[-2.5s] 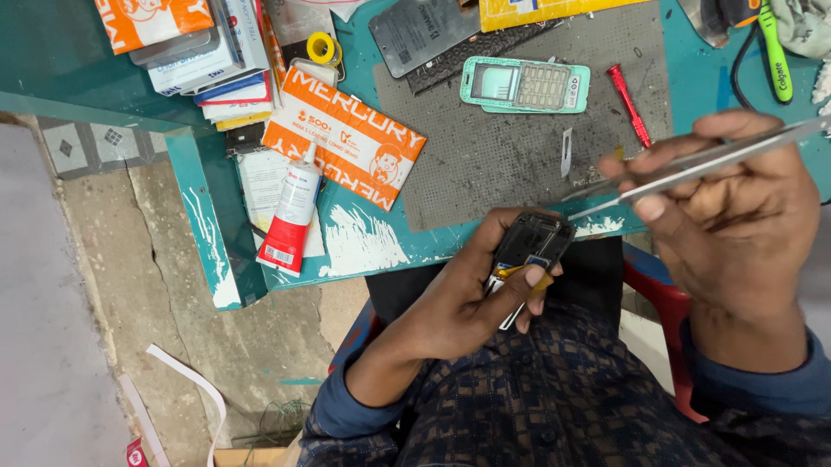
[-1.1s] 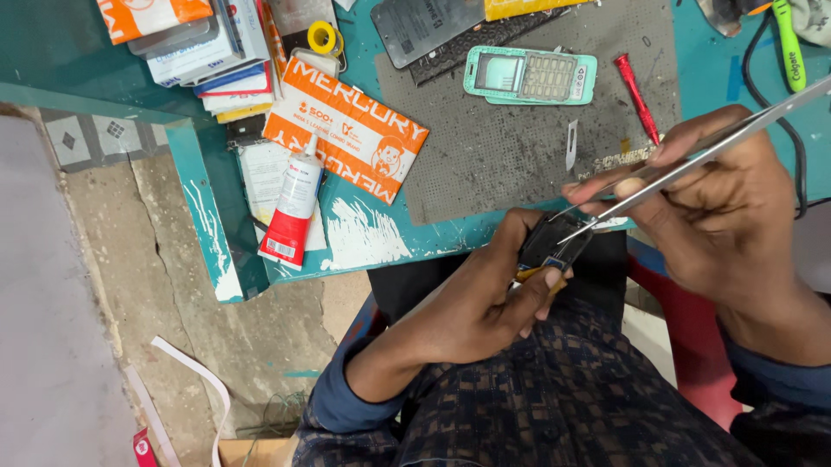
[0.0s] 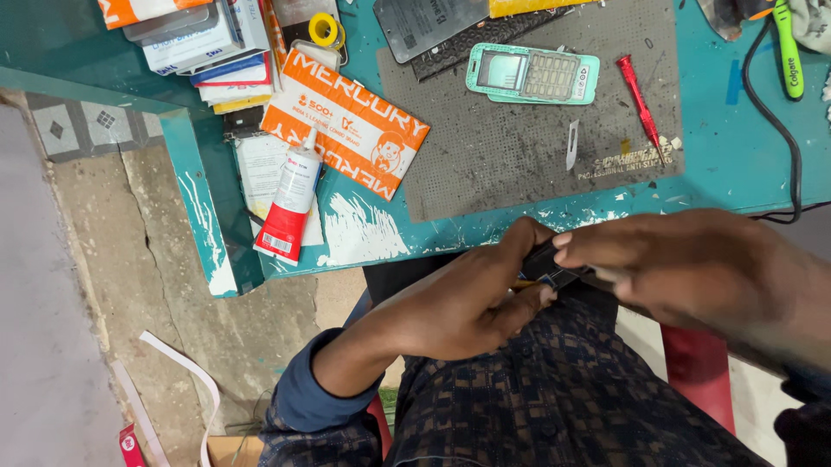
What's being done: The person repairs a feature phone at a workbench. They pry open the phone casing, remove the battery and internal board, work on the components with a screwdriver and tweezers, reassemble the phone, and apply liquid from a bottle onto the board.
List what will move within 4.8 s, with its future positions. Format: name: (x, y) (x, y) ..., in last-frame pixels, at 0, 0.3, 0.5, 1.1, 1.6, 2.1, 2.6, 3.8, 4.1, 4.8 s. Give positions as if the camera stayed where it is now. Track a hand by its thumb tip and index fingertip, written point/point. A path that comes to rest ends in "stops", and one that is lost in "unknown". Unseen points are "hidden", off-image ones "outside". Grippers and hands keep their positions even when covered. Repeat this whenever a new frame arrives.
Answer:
metal tweezers: (681, 184) (677, 192) (636, 166) (567, 84) (414, 24) (423, 41) stops
black phone housing: (551, 267) (561, 280) (558, 280) (469, 165) (423, 141) (431, 114) (450, 123) (422, 125) (410, 122) (409, 120)
blue circuit board with screen: hidden hidden hidden (463, 207) (429, 177) (444, 129) (461, 133) (510, 94) (506, 98) (493, 101)
left hand: (548, 302)/(548, 251) (556, 316)/(547, 263) (555, 313)/(546, 257) (473, 165)/(480, 148) (411, 132)/(425, 123) (421, 91)/(417, 56) (453, 99)/(440, 59) (411, 101)/(393, 58) (409, 104)/(373, 65) (489, 124)/(486, 100)
right hand: (623, 292)/(601, 266) (617, 251)/(615, 218) (611, 226)/(594, 190) (578, 83)/(579, 44) (433, 54)/(435, 47) (448, 156)/(446, 117) (471, 156)/(467, 116) (526, 111)/(514, 92) (525, 117)/(523, 85) (494, 158)/(502, 98)

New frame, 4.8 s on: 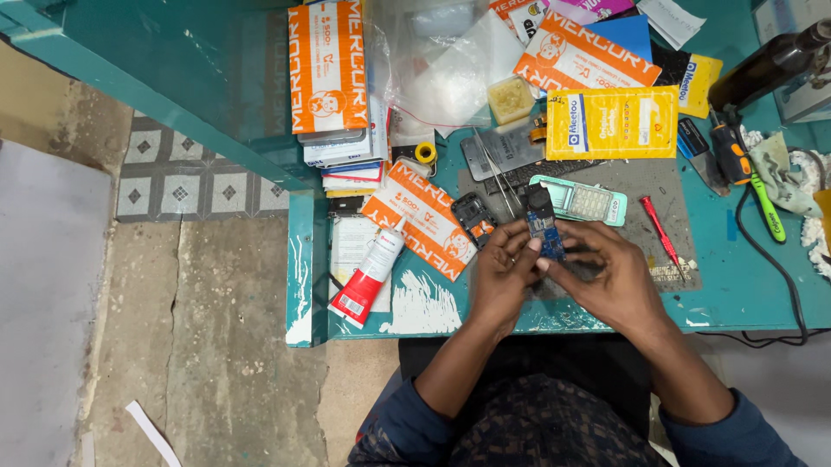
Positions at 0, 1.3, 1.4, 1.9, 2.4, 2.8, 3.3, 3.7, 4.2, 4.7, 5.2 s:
blue circuit board with screen: (544, 224) (561, 245) (562, 249) (561, 268) (548, 283) (539, 289) (533, 291) (531, 286) (538, 258) (533, 276) (530, 285)
left hand: (538, 242)/(535, 223) (530, 253)/(531, 240) (532, 258)/(532, 241) (539, 270)/(545, 233) (540, 293)/(530, 255) (530, 296)/(524, 265) (522, 294)/(515, 259) (520, 290)/(510, 255) (523, 267)/(505, 251) (532, 292)/(519, 241) (532, 308)/(513, 261)
right hand: (544, 268)/(553, 223) (574, 293)/(595, 246) (575, 295)/(602, 246) (574, 314)/(640, 255) (570, 327)/(611, 254) (565, 330)/(591, 264) (557, 333)/(580, 270) (554, 328)/(567, 280) (571, 286)/(567, 265) (576, 287)/(566, 265) (582, 293)/(579, 263)

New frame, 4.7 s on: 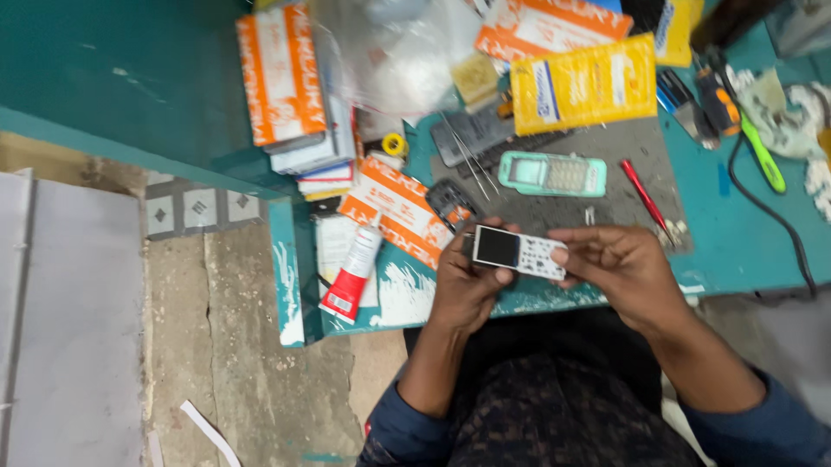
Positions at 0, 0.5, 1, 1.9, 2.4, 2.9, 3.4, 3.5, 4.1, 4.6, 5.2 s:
blue circuit board with screen: (518, 252) (516, 259) (519, 261) (466, 252) (535, 261) (529, 238) stops
white keypad dome sheet: (541, 258) (541, 257) (543, 261) (574, 237) (591, 194) (543, 176) (410, 204) (404, 207) hidden hidden (398, 196)
left hand: (512, 269)/(498, 219) (511, 285)/(491, 240) (515, 286)/(496, 241) (458, 266)/(443, 237) (551, 283)/(522, 250) (545, 274)/(530, 250) (439, 248)/(408, 231) (433, 248)/(407, 232) (435, 231)/(414, 200) (430, 231)/(409, 198) (425, 231)/(405, 199)
right hand: (561, 259)/(551, 237) (562, 265)/(557, 235) (563, 259)/(559, 247) (600, 250)/(608, 246) (620, 201)/(635, 197) (551, 186)/(554, 173) (420, 208)/(422, 196) (416, 214)/(417, 203) (453, 210)/(452, 174) (594, 269)/(609, 264) (579, 276)/(595, 271)

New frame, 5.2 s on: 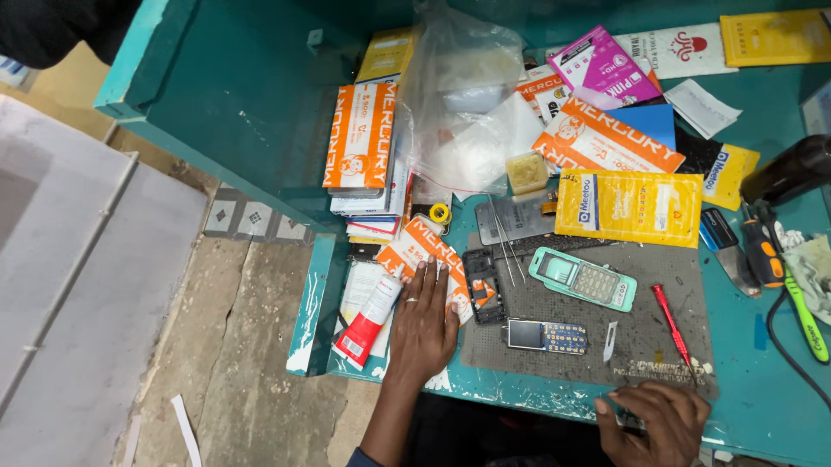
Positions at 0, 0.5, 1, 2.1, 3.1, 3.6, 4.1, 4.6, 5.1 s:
left hand: (451, 306)/(440, 270) (452, 304)/(436, 270) (493, 460)/(499, 444) (487, 464)/(477, 464) (493, 455)/(484, 454) (493, 466)/(488, 461) (494, 446)/(493, 433) (488, 402)/(480, 397) (510, 378)/(497, 354)
right hand: (599, 396)/(616, 396) (596, 399)/(611, 399) (596, 390)/(612, 393) (584, 383)/(604, 386) (579, 385)/(600, 389) (575, 387)/(594, 388) (573, 388)/(593, 389) (564, 375)/(581, 354) (550, 369)/(567, 322)

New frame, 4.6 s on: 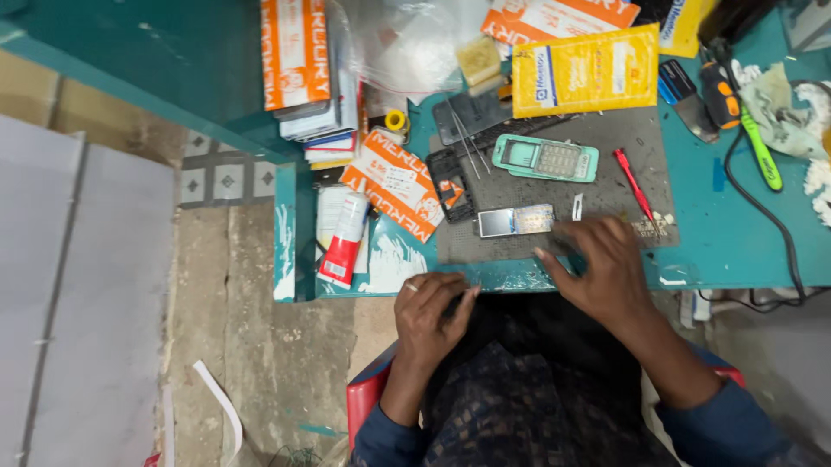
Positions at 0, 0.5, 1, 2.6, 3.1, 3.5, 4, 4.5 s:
blue circuit board with screen: (515, 221) (518, 224) (513, 235) (532, 231) (531, 229) (530, 233) (523, 233) (526, 238)
left hand: (474, 289)/(465, 287) (492, 265)/(477, 246) (514, 255)/(500, 215) (439, 111)/(299, 40) unknown
right hand: (543, 255)/(557, 232) (529, 250)/(538, 203) (523, 267)/(537, 217) (539, 236)/(541, 225) (532, 233)/(538, 222) (530, 236)/(535, 223) (530, 246)/(535, 231) (528, 248)/(533, 228)

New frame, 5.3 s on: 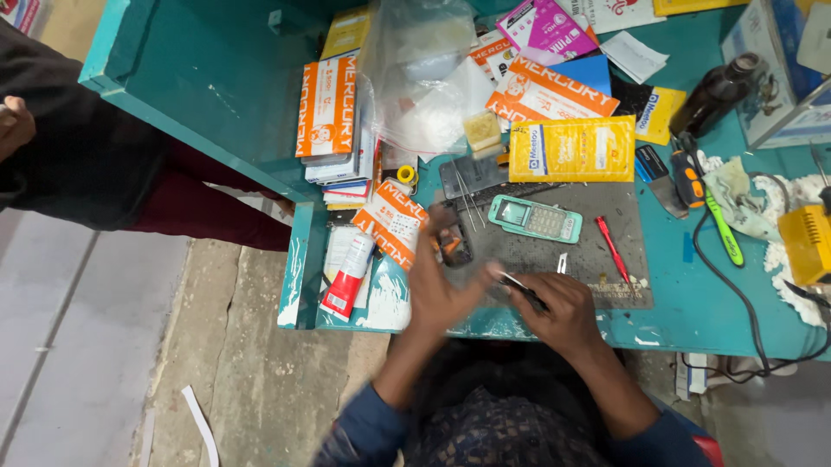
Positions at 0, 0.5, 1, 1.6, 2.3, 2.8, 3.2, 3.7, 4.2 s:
blue circuit board with screen: (521, 289) (510, 286) (534, 287) (571, 349) (463, 347) (426, 318) (409, 284) (419, 278) (440, 256)
clear spray bottle with white cap: hidden hidden hidden (521, 276) (515, 282) (512, 284) (500, 300) (509, 300) (529, 295)
left hand: (496, 268)/(433, 211) outside (267, 36)/(105, 52) (538, 316)/(488, 263) (461, 362)/(452, 315) (382, 326)/(418, 271) (402, 309)/(382, 265) (403, 304)/(394, 264) (387, 245)/(414, 212)
right hand: (512, 292)/(517, 277) (509, 288)/(513, 277) (529, 293)/(538, 282) (561, 354)/(595, 342) (482, 380)/(486, 347) (481, 301)/(504, 259) (489, 321)/(458, 273) (502, 325)/(467, 269) (513, 316)/(495, 258)

